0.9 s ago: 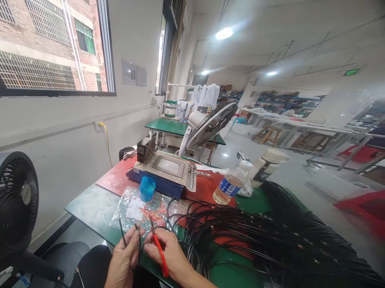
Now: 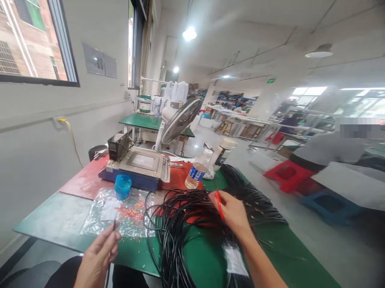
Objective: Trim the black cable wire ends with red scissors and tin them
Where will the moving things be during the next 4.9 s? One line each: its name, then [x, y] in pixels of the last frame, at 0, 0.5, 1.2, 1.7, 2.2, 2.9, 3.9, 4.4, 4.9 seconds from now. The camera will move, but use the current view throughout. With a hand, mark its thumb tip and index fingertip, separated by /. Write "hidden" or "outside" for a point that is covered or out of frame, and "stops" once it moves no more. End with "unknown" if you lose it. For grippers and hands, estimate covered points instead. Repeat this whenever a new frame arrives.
red-handled scissors: [220, 205] [143, 235] [141, 242] [140, 237] [147, 228] [147, 233] stops
single black cable: [113, 236] [113, 242] [118, 239] [120, 236] [133, 238] stops
left hand: [116, 233]/[116, 226] [116, 229]/[119, 226] [124, 224]/[124, 228] [126, 223]/[126, 225] [135, 233]/[135, 232] [133, 232]/[137, 241] [131, 233]/[135, 243] stops
right hand: [209, 194]/[210, 201] [130, 237]/[139, 240] [130, 244]/[146, 244] [135, 238]/[148, 242] [135, 223]/[140, 241] [136, 225]/[138, 242] [134, 227]/[139, 245] [135, 224]/[140, 243] [135, 227]/[140, 243]

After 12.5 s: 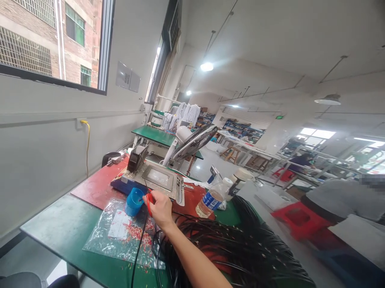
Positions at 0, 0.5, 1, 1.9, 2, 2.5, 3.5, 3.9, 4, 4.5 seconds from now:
red-handled scissors: [149, 203] [157, 212] [153, 273] [166, 270] [166, 269] [168, 271] [169, 270] [170, 271] [170, 272] [170, 277]
single black cable: [141, 238] [147, 252] [146, 260] [144, 263] [144, 263] [139, 261] [139, 261] [140, 262] [140, 262] [138, 265]
right hand: [146, 196]/[151, 204] [153, 205]/[155, 214] [156, 275]/[151, 273] [156, 263]/[154, 286] [156, 263]/[154, 286] [159, 264]/[154, 287] [160, 262]/outside [161, 263]/outside [161, 264]/outside [161, 270]/outside

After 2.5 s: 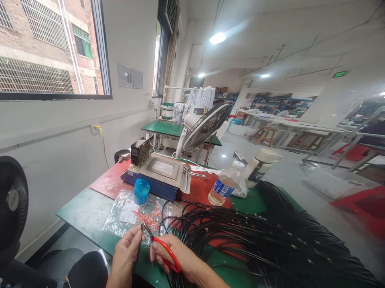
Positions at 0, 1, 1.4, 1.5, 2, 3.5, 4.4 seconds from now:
red-handled scissors: [163, 249] [164, 248] [164, 249] [165, 250] [165, 254] [260, 259] outside
single black cable: [141, 240] [140, 240] [141, 241] [141, 241] [139, 243] [225, 250] hidden
left hand: [142, 229]/[143, 228] [143, 231]/[142, 229] [143, 232]/[144, 230] [143, 232]/[144, 230] [141, 234]/[140, 231] outside outside
right hand: [152, 241]/[152, 262] [154, 240]/[153, 263] [154, 241]/[154, 264] [154, 241]/[154, 265] [153, 246]/[154, 269] [237, 257]/[237, 251] outside

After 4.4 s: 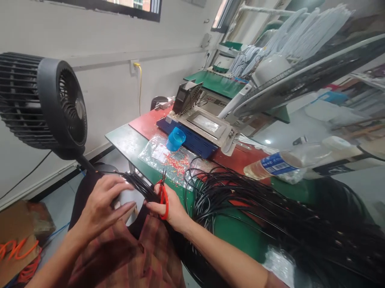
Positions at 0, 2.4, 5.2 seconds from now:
red-handled scissors: [164, 196] [170, 186] hidden
bunch of black cables: [143, 189] [139, 177] hidden
right hand: [146, 205]/[157, 195] [155, 184]/[156, 187] unknown

